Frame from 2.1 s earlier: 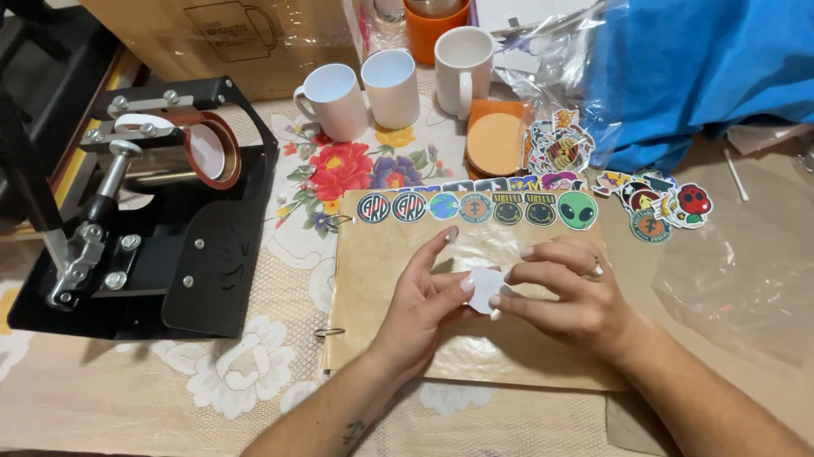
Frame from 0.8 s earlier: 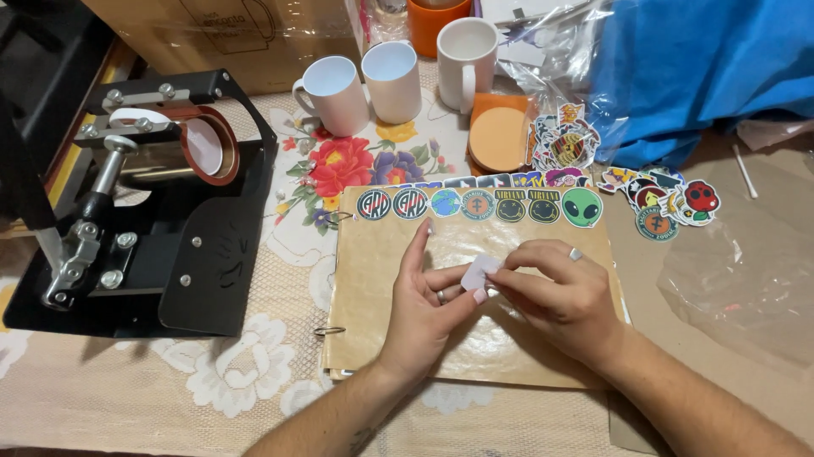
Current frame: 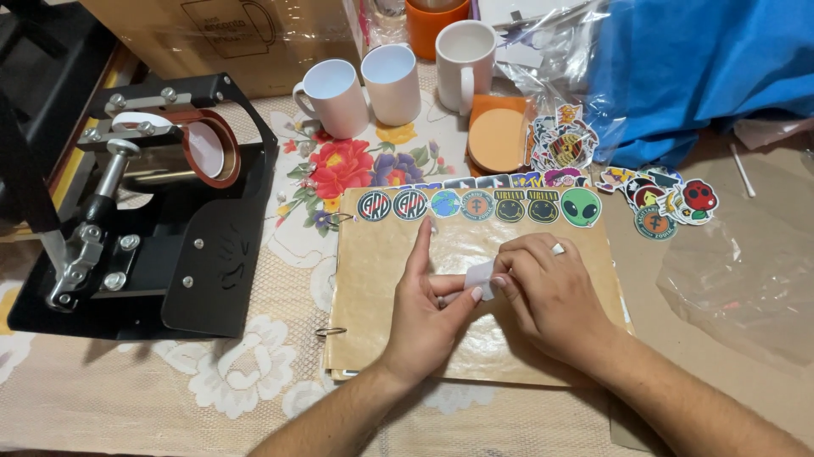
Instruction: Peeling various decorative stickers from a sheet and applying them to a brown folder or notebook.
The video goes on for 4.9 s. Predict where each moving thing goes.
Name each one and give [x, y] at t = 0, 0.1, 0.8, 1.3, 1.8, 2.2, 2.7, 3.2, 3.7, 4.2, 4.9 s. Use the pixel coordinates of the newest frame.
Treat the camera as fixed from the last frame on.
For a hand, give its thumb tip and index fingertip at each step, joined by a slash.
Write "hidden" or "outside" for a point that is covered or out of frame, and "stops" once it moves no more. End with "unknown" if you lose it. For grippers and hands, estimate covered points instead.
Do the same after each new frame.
small cartoon sticker with white backing: [481, 279] [480, 280] [486, 290] [487, 292] [519, 351] [520, 346] [494, 294] [678, 190] [684, 200] stops
green alien head sticker: [580, 207] [580, 207] [580, 207] [580, 207] [580, 207] [580, 207] [580, 207] [580, 207] [574, 205] [585, 196] [590, 189]
left hand: [481, 288]/[423, 222] [481, 290]/[423, 224] [482, 297]/[433, 229] [483, 301]/[445, 233] [505, 358]/[512, 264] [505, 355]/[513, 264] [484, 304]/[448, 231] [462, 276]/[464, 268] [522, 369]/[503, 264] [524, 376]/[510, 275] [524, 378]/[509, 274]
right hand: [499, 275]/[502, 275] [511, 265]/[510, 266] [510, 267]/[507, 265] [528, 246]/[517, 252] [505, 272]/[502, 266] [510, 273]/[509, 245] [512, 293]/[510, 284] [667, 195]/[669, 196] [565, 228]/[571, 203] [625, 177]/[631, 198] [608, 190]/[608, 193]

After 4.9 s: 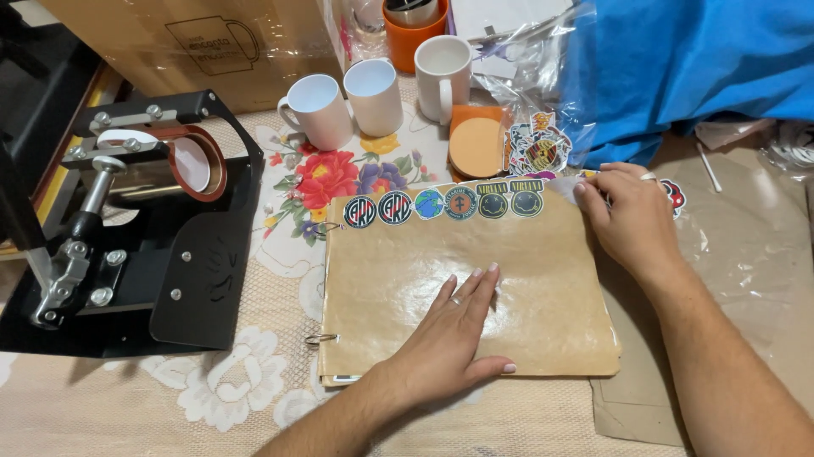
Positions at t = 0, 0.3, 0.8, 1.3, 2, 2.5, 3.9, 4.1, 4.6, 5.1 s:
green alien head sticker: [566, 187] [568, 186] [591, 174] [464, 278] [462, 278] [463, 277] [489, 342] [491, 337] [486, 296] [622, 168]
left hand: [513, 370]/[494, 270] [513, 371]/[495, 270] [516, 366]/[492, 265] [458, 282]/[427, 228] [450, 283]/[422, 230] [448, 281]/[415, 228] [475, 327]/[485, 254] [477, 324]/[487, 253] [466, 297]/[452, 233] [456, 279]/[429, 226]
right hand: [584, 188]/[585, 191] [586, 183]/[592, 199] [615, 170]/[610, 180] [484, 267]/[480, 270] [472, 277]/[471, 278] [475, 275]/[475, 276] [520, 255]/[488, 248] [494, 262]/[488, 255] [511, 254]/[506, 241] [628, 189]/[630, 187]

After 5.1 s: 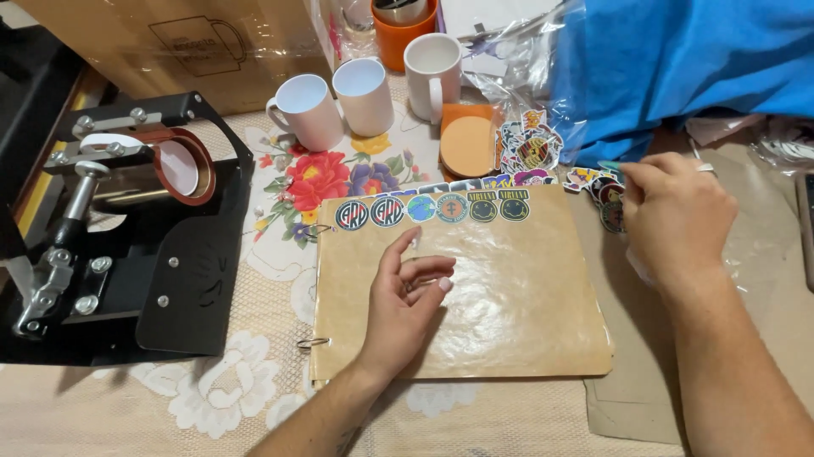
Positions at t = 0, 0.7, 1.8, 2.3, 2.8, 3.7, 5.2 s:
green alien head sticker: [613, 168] [642, 182] stops
Nirvana smiley sticker: [514, 204] [507, 201] [458, 274] [454, 274] [454, 284] [462, 281] [464, 266]
left hand: [448, 283]/[420, 230] [484, 332]/[466, 250] [443, 279]/[418, 232] [445, 283]/[418, 237] [446, 284]/[415, 234] [445, 279]/[410, 229] [441, 283]/[402, 234]
right hand: [619, 189]/[621, 186] [507, 217]/[511, 201] [474, 257]/[468, 268] [463, 275]/[465, 280] [466, 276]/[468, 278] [467, 276]/[465, 274] [467, 275]/[478, 268]

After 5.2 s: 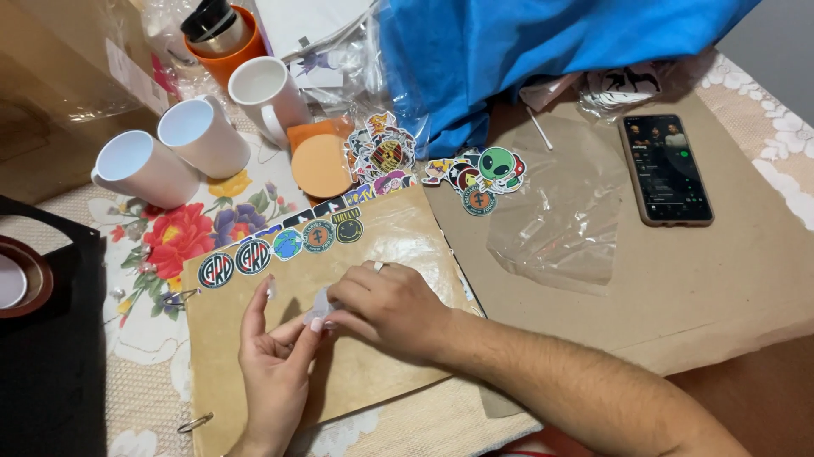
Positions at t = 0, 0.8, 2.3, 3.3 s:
Nirvana smiley sticker: [320, 307] [317, 310] [358, 363] hidden
left hand: [316, 324]/[269, 282] [304, 321]/[257, 277] [342, 358]/[344, 307] [312, 333]/[285, 286]
right hand: [324, 316]/[338, 303] [335, 293]/[338, 300] [336, 313]/[335, 308] [465, 187]/[467, 192]

